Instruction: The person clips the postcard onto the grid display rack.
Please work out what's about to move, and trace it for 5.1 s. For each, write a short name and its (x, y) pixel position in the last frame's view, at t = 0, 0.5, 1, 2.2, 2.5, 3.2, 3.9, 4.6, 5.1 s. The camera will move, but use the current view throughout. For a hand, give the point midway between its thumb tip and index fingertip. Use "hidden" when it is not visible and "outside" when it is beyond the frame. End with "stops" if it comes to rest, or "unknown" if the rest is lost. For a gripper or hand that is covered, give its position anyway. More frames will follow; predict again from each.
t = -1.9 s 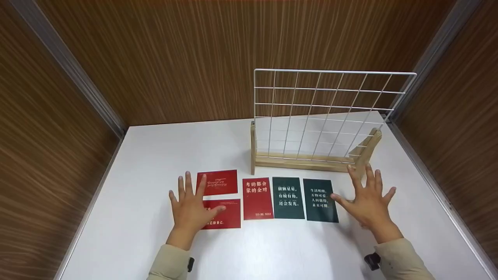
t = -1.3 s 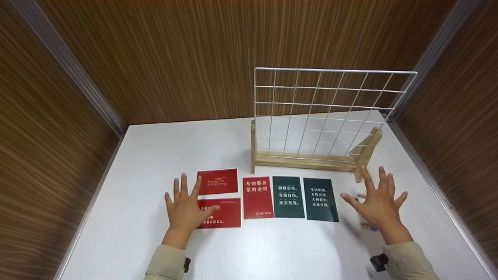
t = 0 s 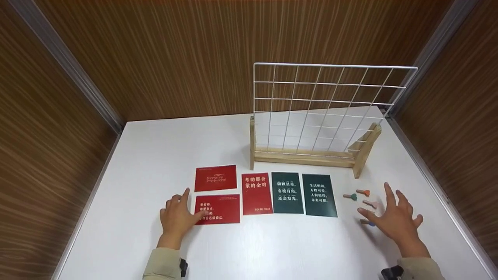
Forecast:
left hand: (201, 199) (202, 202) (202, 204) stops
right hand: (376, 194) (377, 207) (377, 214) (372, 214) (372, 216) (371, 217) stops

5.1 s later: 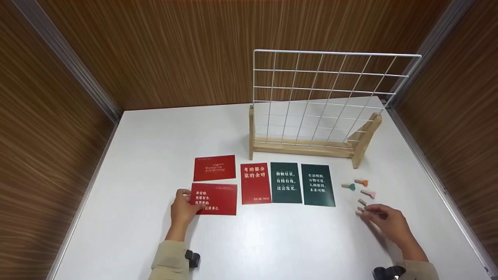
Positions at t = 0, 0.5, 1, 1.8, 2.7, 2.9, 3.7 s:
red landscape postcard with Chinese text: (214, 199) (213, 200) (213, 199) (218, 178) (228, 145) (233, 139) (251, 118)
wooden clip with blue heart: (364, 210) (365, 207) (364, 203) (363, 182) (373, 166) (375, 159) (378, 127)
left hand: (201, 196) (198, 198) (197, 197) (201, 177) (209, 145) (213, 139) (230, 117)
right hand: (367, 209) (368, 207) (368, 202) (372, 181) (377, 164) (378, 157) (383, 126)

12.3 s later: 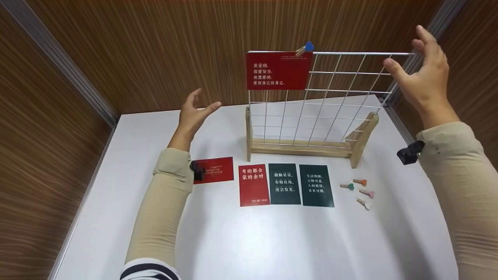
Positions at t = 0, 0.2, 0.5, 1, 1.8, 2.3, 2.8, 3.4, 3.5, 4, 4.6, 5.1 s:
left hand: (215, 95) (212, 100) (209, 108) (203, 125) (199, 147) (198, 154) (198, 159) (199, 164) (199, 166) (198, 172) (200, 174) (201, 175)
right hand: (405, 43) (408, 51) (408, 65) (404, 92) (396, 131) (389, 154) (384, 171) (380, 181) (380, 182) (379, 186) (374, 189) (374, 192)

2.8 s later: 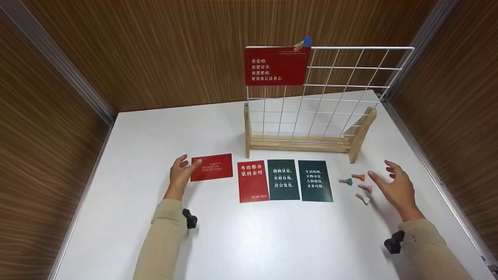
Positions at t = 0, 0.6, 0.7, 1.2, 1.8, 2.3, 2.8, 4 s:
left hand: (197, 156) (198, 161) (198, 163) (197, 170) stops
right hand: (382, 165) (378, 176) (378, 177) (377, 181) (373, 184) stops

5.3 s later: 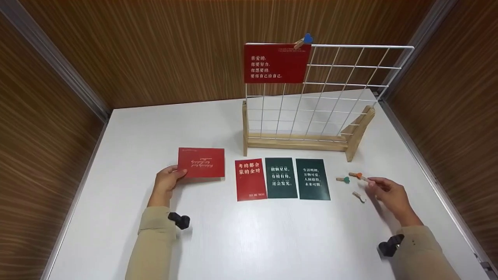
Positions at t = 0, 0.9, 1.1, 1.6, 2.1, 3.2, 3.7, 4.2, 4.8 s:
red postcard with cursive script: (202, 163) (218, 149) (223, 146) (241, 137) (263, 129) (311, 105) (328, 95) (334, 81) (340, 71)
wooden clip with pink heart: (367, 180) (379, 160) (381, 155) (384, 141) (389, 125) (403, 94) (409, 71) (409, 53) (394, 38)
left hand: (190, 167) (206, 154) (211, 151) (228, 142) (247, 134) (290, 110) (307, 101) (313, 89) (319, 79)
right hand: (373, 180) (383, 161) (385, 156) (390, 142) (395, 127) (410, 94) (416, 71) (415, 54) (401, 38)

